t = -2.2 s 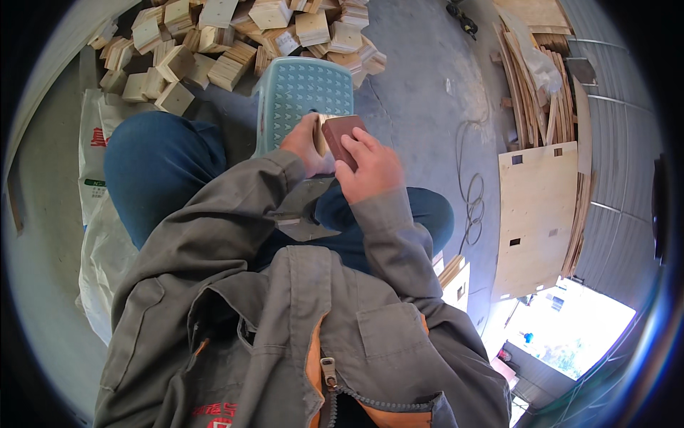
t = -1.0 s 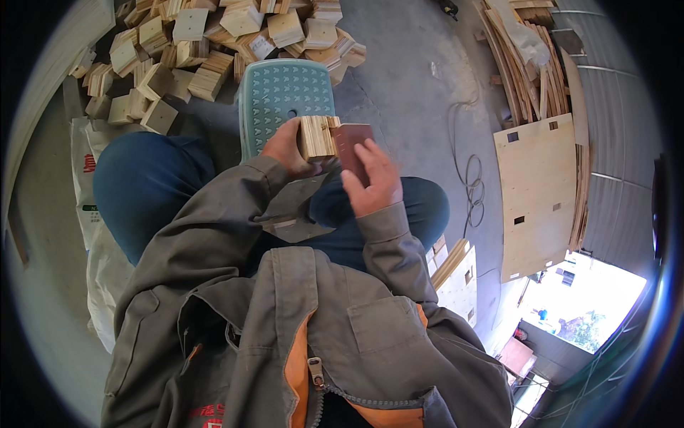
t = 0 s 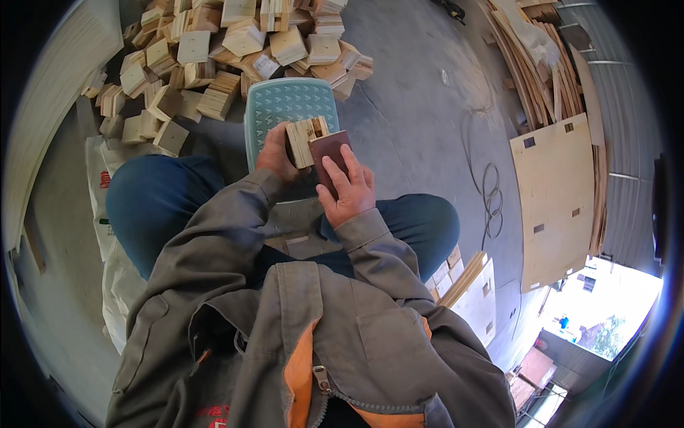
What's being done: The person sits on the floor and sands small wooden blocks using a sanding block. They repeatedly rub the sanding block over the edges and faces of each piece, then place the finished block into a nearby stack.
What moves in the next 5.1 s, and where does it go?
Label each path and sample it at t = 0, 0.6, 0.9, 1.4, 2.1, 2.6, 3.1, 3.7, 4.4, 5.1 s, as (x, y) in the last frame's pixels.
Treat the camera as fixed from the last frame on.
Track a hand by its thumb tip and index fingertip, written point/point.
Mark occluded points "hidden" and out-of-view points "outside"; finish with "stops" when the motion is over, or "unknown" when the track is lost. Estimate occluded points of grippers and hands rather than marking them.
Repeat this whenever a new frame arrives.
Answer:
layered plywood block: (306, 140) (310, 142) (314, 143) (311, 144) hidden hidden (318, 130) (308, 146) (309, 147) (307, 130)
reddish-brown sanding block: (331, 158) (335, 125) (345, 149) (338, 116) (308, 141) (307, 114) (320, 156) (314, 103) (314, 95) (316, 146)
left hand: (308, 166)/(290, 125) (310, 163)/(295, 123) (313, 164)/(296, 124) (313, 164)/(298, 125) (314, 156)/(306, 124) (324, 159)/(309, 122) (321, 160)/(302, 122) stops
right hand: (325, 189)/(328, 159) (325, 155)/(328, 125) (334, 178)/(339, 149) (329, 148)/(331, 120) (303, 170)/(313, 135) (301, 141)/(313, 109) (316, 187)/(328, 152) (307, 134)/(314, 103) (306, 121)/(310, 95) (311, 172)/(309, 144)

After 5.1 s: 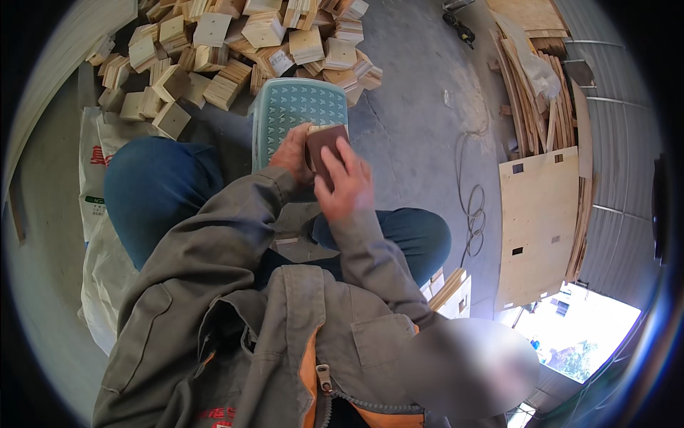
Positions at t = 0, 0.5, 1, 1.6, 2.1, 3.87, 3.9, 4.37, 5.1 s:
layered plywood block: (317, 134) (314, 146) (313, 147) (327, 142) (321, 147) (329, 148) (331, 149) (328, 146) (327, 160)
reddish-brown sanding block: (328, 151) (333, 147) (328, 112) (343, 172) (347, 110) (356, 118) (358, 122) (358, 201) (361, 185)
left hand: (325, 169)/(312, 124) (326, 165)/(312, 123) (324, 168)/(314, 123) (325, 163)/(313, 123) (320, 167)/(312, 123) (321, 167)/(315, 126) (321, 167)/(315, 126) (325, 167)/(312, 121) (317, 187)/(315, 136)
right hand: (319, 177)/(322, 149) (321, 175)/(329, 146) (319, 139)/(326, 112) (331, 199)/(338, 171) (332, 137)/(340, 111) (352, 125)/(363, 107) (354, 127)/(363, 111) (362, 203)/(365, 186) (362, 186)/(367, 174)

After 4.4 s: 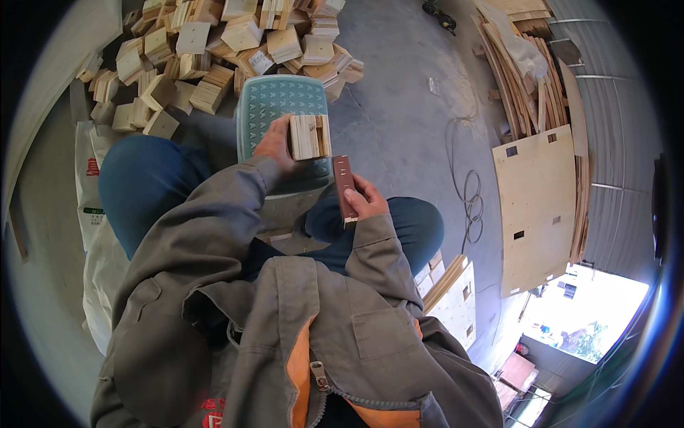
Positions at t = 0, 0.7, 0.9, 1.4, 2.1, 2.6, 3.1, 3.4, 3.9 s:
reddish-brown sanding block: (344, 188) (345, 173) (340, 171) (341, 172) (330, 147) (334, 131) (338, 130) (336, 108) (333, 144)
left hand: (309, 158)/(292, 115) (301, 178)/(296, 129) (298, 172)/(293, 127) (304, 163)/(292, 116) (301, 162)/(289, 113) (303, 158)/(293, 113) stops
right hand: (347, 190)/(350, 174) (346, 173)/(351, 162) (341, 174)/(347, 163) (341, 176)/(348, 163) (318, 172)/(325, 144) (329, 144)/(343, 120) (334, 142)/(345, 121) (329, 123)/(342, 98) (320, 167)/(327, 139)

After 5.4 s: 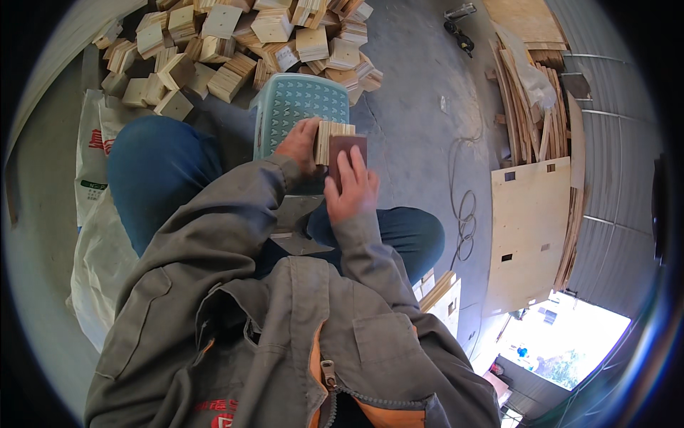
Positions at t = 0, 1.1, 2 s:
reddish-brown sanding block: (347, 158) (340, 171) (340, 176)
right hand: (330, 181)/(341, 153) (326, 195)/(336, 167) (327, 202)/(333, 174)

